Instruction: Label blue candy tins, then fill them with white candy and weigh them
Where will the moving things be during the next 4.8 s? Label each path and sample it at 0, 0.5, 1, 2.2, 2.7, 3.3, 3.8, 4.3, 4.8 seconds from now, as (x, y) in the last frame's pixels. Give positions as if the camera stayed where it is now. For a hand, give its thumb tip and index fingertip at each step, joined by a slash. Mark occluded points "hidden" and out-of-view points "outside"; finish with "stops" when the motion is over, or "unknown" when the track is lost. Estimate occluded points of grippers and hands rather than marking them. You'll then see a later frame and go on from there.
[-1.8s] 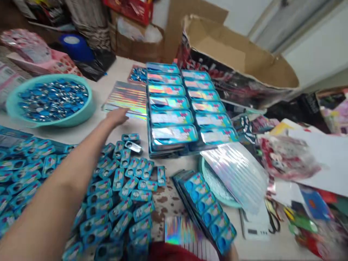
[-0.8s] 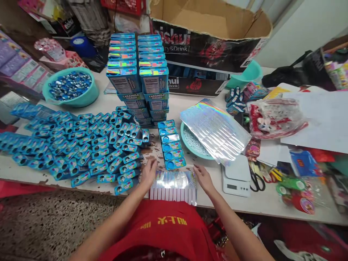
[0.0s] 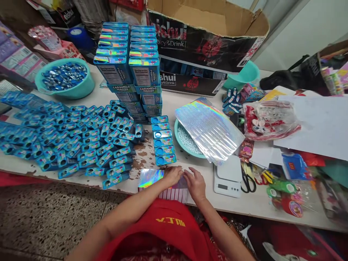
left hand: (182, 171)/(181, 175) (183, 171)/(182, 176) (182, 170)/(182, 174) (153, 160)/(156, 158) (153, 160)/(156, 158) (157, 178)/(160, 179) (178, 171)/(177, 175) (177, 171)/(177, 175) (182, 171)/(188, 169)
right hand: (186, 174)/(184, 170) (187, 177)/(185, 169) (186, 180)/(185, 178) (165, 159)/(166, 160) (166, 157)/(175, 153) (186, 165)/(186, 162) (185, 175)/(185, 169) (182, 183)/(180, 178) (190, 178)/(194, 183)

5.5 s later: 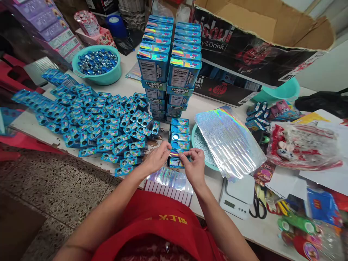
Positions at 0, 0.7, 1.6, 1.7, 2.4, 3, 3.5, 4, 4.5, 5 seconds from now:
holographic label strip: hidden hidden hidden hidden (193, 187) (178, 151) (179, 145) stops
left hand: (169, 151)/(171, 150) (168, 151)/(167, 152) (181, 174)/(179, 178) (181, 174)/(179, 178) (183, 179)/(188, 175) (171, 150)/(172, 148) (169, 142)/(171, 141) (164, 169)/(166, 170) (178, 177)/(177, 180) (178, 173)/(176, 177)
right hand: (181, 152)/(182, 154) (186, 149)/(189, 150) (189, 181)/(188, 175) (188, 183)/(186, 175) (197, 187)/(198, 191) (183, 151)/(184, 153) (182, 143)/(190, 140) (185, 175)/(188, 172) (191, 177)/(189, 180) (181, 187)/(178, 178)

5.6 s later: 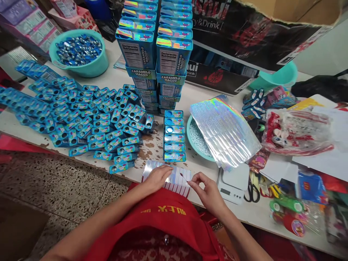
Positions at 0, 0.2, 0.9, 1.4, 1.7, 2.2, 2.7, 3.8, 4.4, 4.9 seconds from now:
holographic label strip: (183, 177) (183, 179) (170, 128) (173, 129) stops
left hand: (171, 171)/(176, 170) (180, 184)/(181, 168) (163, 126)/(164, 123) (160, 133)/(161, 132) (165, 164)/(162, 160) (170, 169)/(169, 171) (169, 165)/(168, 169) (162, 118)/(163, 117) (159, 129)/(158, 125) (166, 171)/(166, 170)
right hand: (189, 180)/(193, 185) (191, 181)/(195, 186) (176, 126)/(178, 128) (181, 127)/(187, 124) (185, 164)/(186, 162) (176, 175)/(174, 169) (175, 178)/(174, 179) (174, 118)/(175, 121) (181, 119)/(186, 115) (172, 174)/(174, 169)

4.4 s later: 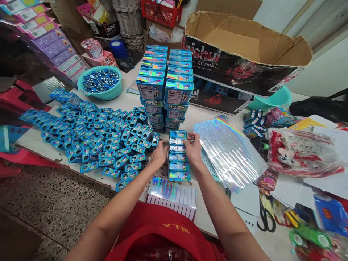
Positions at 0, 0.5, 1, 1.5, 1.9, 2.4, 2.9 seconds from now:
holographic label strip: hidden hidden hidden hidden (178, 199) (174, 159) (174, 133)
left hand: (165, 147)/(164, 143) (171, 190)/(171, 189) (171, 188)/(172, 189) (170, 184)/(170, 187) (166, 182)/(168, 184) (171, 159)/(172, 162) (168, 131)/(171, 129)
right hand: (185, 138)/(190, 135) (177, 194)/(179, 188) (176, 192)/(176, 186) (176, 196)/(175, 192) (184, 201)/(186, 206) (178, 157)/(180, 160) (179, 132)/(181, 133)

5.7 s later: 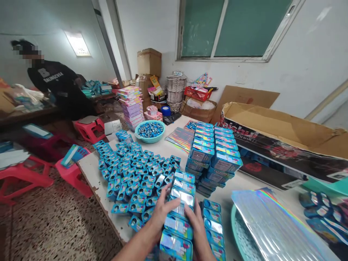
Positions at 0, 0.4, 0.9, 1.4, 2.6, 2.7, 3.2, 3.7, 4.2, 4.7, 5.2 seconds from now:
tray of blue candy tins: (179, 216) (167, 150) (166, 147) stops
holographic label strip: hidden hidden hidden hidden hidden hidden hidden hidden outside outside (213, 260)
left hand: (178, 197)/(173, 183) (152, 132)/(152, 130) unknown
right hand: (186, 204)/(187, 193) (166, 138)/(164, 140) unknown

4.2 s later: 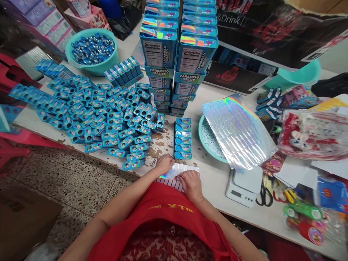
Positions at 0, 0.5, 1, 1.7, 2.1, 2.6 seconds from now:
holographic label strip: (176, 178) (180, 167) (181, 155) stops
left hand: (173, 161)/(173, 164) (176, 169)/(176, 171) (174, 153)/(176, 153) (169, 168)/(168, 164) (168, 174)/(167, 172) (169, 164)/(170, 167)
right hand: (180, 175)/(179, 177) (184, 165)/(184, 167) (185, 153)/(185, 155) (194, 158)/(195, 157) (177, 169)/(177, 168) (175, 171)/(171, 165)

